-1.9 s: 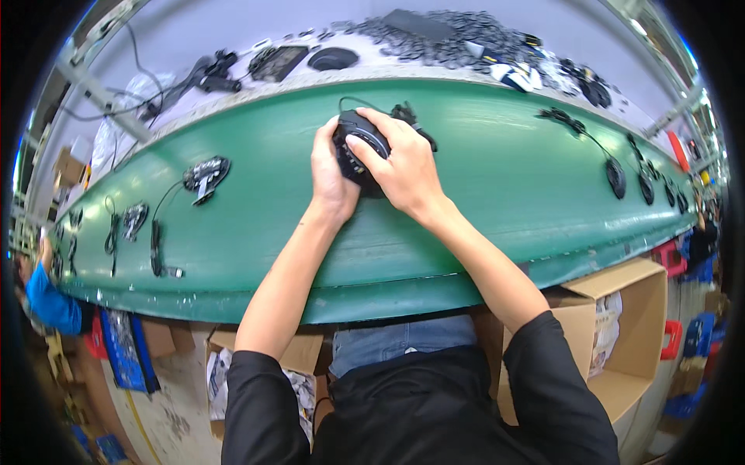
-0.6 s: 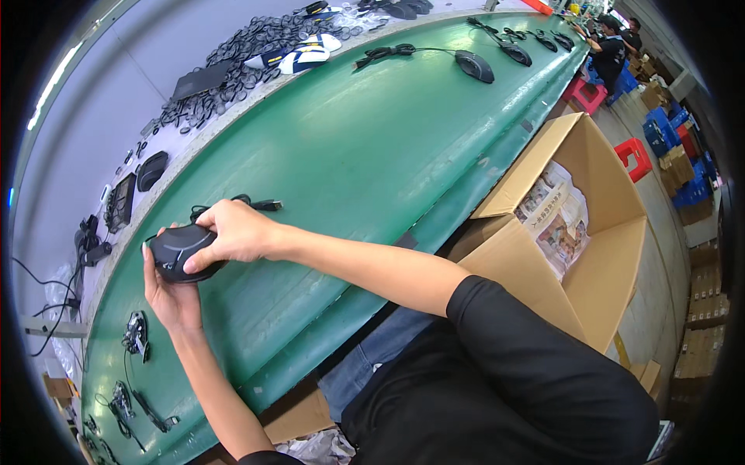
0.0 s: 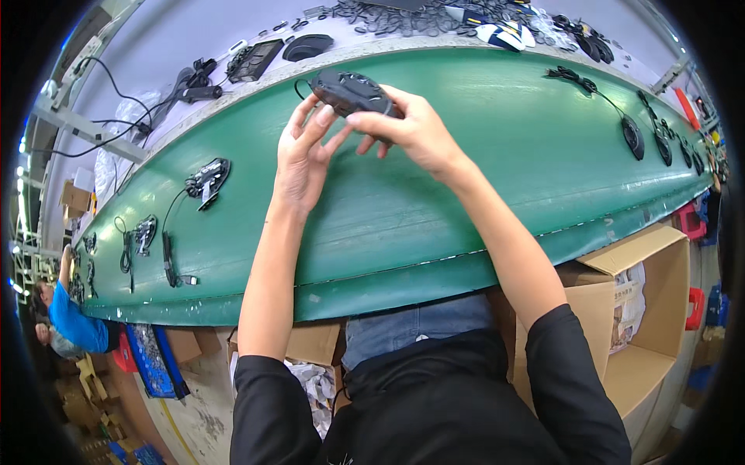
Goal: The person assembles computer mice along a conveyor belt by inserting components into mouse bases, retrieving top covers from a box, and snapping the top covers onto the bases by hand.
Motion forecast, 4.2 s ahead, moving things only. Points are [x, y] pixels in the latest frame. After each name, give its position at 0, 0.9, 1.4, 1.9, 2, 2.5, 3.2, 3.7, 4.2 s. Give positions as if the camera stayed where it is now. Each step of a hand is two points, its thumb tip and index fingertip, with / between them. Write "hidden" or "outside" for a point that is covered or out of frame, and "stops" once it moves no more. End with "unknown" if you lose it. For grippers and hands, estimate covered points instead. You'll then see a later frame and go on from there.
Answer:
black wired mouse: [355, 96] [331, 123] [327, 123] [329, 118] [331, 107] [322, 115] [295, 126] [291, 132] [291, 143]
left hand: [322, 105]/[331, 91] [300, 102]/[311, 101] [304, 104]/[303, 93] [290, 101]/[293, 78] [291, 95]/[304, 78] [319, 112]/[298, 69] [232, 110]/[264, 81] [226, 119]/[255, 91] [273, 184]/[248, 117]
right hand: [353, 125]/[354, 103] [353, 114]/[351, 105] [354, 116]/[347, 105] [343, 125]/[340, 99] [346, 129]/[347, 92] [330, 147]/[342, 84] [333, 144]/[333, 98] [319, 147]/[319, 114] [349, 112]/[331, 130]

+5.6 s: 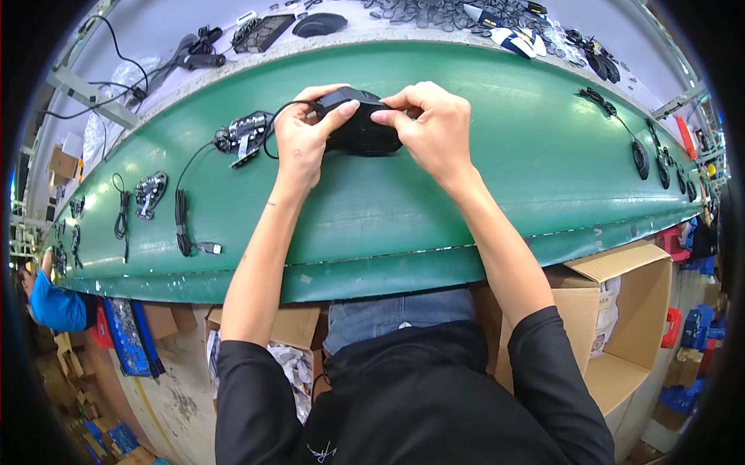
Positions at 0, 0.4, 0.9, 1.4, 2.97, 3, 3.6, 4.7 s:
black wired mouse: [361, 122] [347, 134] [352, 128] [332, 99] [305, 104] [304, 103] [278, 115] [498, 18]
left hand: [355, 106]/[346, 87] [347, 109]/[341, 94] [343, 109]/[334, 92] [298, 87]/[293, 77] [324, 128]/[319, 76] [322, 124]/[318, 73] [294, 105]/[304, 77] [295, 82]/[309, 65]
right hand: [381, 114]/[390, 106] [375, 117]/[384, 105] [368, 122]/[378, 107] [359, 102]/[355, 90] [368, 127]/[361, 88] [370, 127]/[363, 88] [363, 136]/[361, 94] [550, 25]/[542, 28]

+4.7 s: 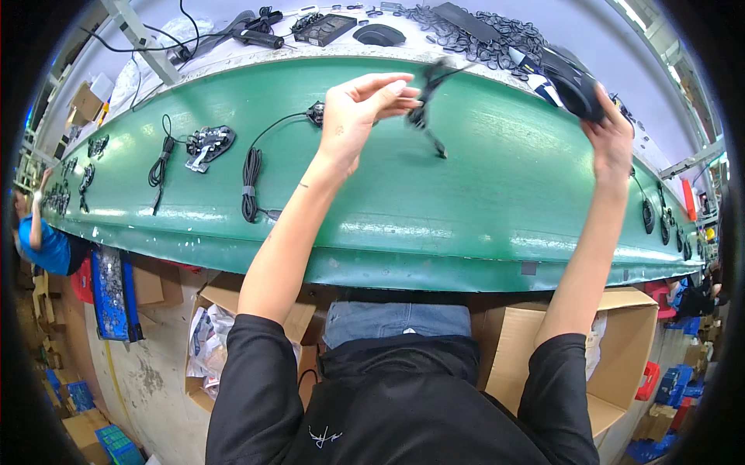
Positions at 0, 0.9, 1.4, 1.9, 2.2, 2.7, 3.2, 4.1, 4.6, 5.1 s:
black wired mouse: [573, 84] [602, 192] stops
wired mouse base with circuit board: [318, 114] [370, 114] [376, 101] [376, 101] [374, 96] [363, 91] [355, 89] [345, 87] [336, 87] [348, 100]
left hand: [404, 83]/[412, 72] [351, 85]/[341, 86] [374, 81]/[386, 93] [377, 90]/[377, 71] [382, 96]/[382, 74] [370, 90]/[370, 64] [355, 97]/[363, 60] [345, 101]/[358, 60] [329, 67]/[355, 61] [351, 91]/[360, 72]
right hand: [604, 95]/[595, 93] [380, 123]/[378, 109] [403, 89]/[391, 87] [394, 96]/[400, 87] [396, 97]/[401, 84] [377, 99]/[384, 86] [371, 97]/[378, 85] [366, 100]/[367, 86] [344, 111]/[349, 87] [353, 109]/[377, 96]

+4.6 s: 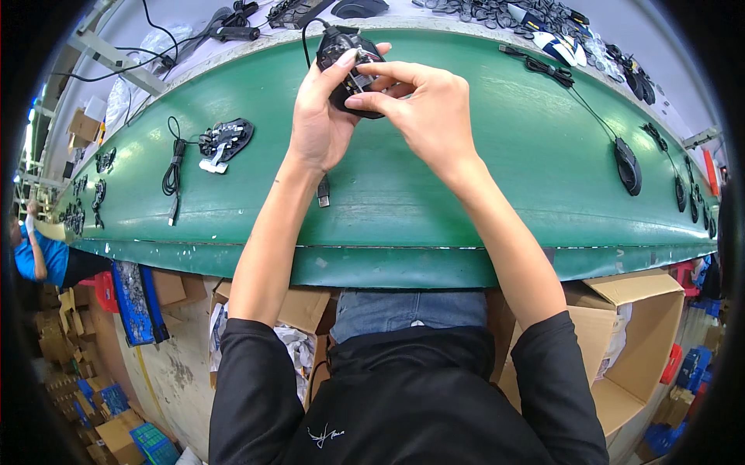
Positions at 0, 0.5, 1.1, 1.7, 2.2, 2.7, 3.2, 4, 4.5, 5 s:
wired mouse base with circuit board: [352, 72] [365, 84] [389, 96] [378, 99] [392, 105] [398, 110] [326, 82] [328, 97] [318, 79] [325, 72]
black mouse top cover: hidden hidden hidden [537, 289] [548, 297] [650, 202] [413, 95] [353, 95] [356, 76] [361, 69]
left hand: [341, 51]/[367, 42] [368, 75]/[373, 53] [373, 90]/[372, 58] [355, 92]/[361, 59] [368, 93]/[374, 62] [365, 64]/[401, 69] [343, 56]/[348, 53] [318, 55]/[358, 58] [324, 41]/[354, 37] [314, 39]/[348, 31]
right hand: [363, 97]/[364, 70] [371, 93]/[394, 77] [685, 269]/[683, 266] [534, 364]/[534, 362] [549, 298]/[546, 300] [662, 212]/[664, 188] [399, 109]/[412, 76] [343, 116]/[351, 65] [347, 114]/[375, 43] [394, 76]/[389, 60]

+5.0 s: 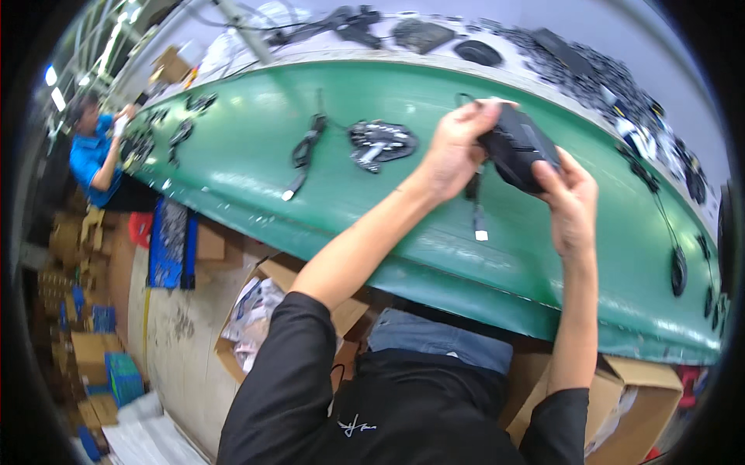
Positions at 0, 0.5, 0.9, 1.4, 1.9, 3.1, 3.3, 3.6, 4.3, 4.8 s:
wired mouse base with circuit board: [516, 150] [509, 152] [492, 152] [488, 148] [485, 144] [616, 176] [642, 225] [642, 247] stops
black mouse top cover: [519, 145] [508, 140] [494, 144] [488, 142] [486, 138] [618, 174] [644, 222] [644, 245] stops
wired mouse base with circuit board: [382, 142] [382, 142] [382, 142] [382, 142] [382, 142] [382, 142] [382, 142] [382, 142] [509, 142] [482, 148]
left hand: [492, 105]/[510, 104] [512, 144]/[506, 114] [498, 128]/[492, 116] [483, 122]/[480, 101] [477, 113]/[474, 97] [526, 201]/[532, 166] [520, 211]/[532, 187] [504, 200]/[509, 183] [496, 145]/[483, 166] [484, 136]/[484, 119]
right hand: [539, 160]/[531, 139] [551, 145]/[523, 139] [512, 158]/[519, 131] [509, 159]/[513, 139] [487, 168]/[510, 132] [624, 166]/[628, 170] [657, 212]/[653, 233] [575, 156]/[584, 148] [520, 118]/[519, 119] [499, 147]/[503, 139]

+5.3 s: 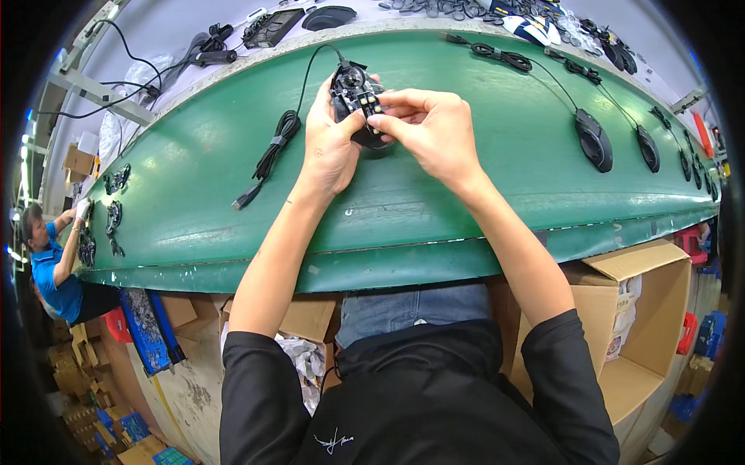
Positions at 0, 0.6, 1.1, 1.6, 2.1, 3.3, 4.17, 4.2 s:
wired mouse base with circuit board: [360, 106] [358, 103] [364, 103] [355, 107] [363, 127] [376, 134] [414, 124] [414, 124]
newspaper sheet: [623, 315] [623, 315] [623, 315] [623, 315] [623, 315] [590, 322] [502, 325] [439, 313]
left hand: [371, 107]/[358, 71] [365, 110]/[356, 69] [365, 122]/[360, 65] [329, 85]/[361, 70] [377, 112]/[377, 88] [527, 218]/[541, 194] [444, 318]/[452, 240] [390, 329]/[389, 261]
right hand: [377, 117]/[377, 98] [379, 115]/[381, 96] [381, 120]/[382, 99] [368, 118]/[371, 96] [487, 76]/[493, 79] [569, 326]/[574, 316] [569, 297]/[558, 270] [562, 320]/[552, 292]

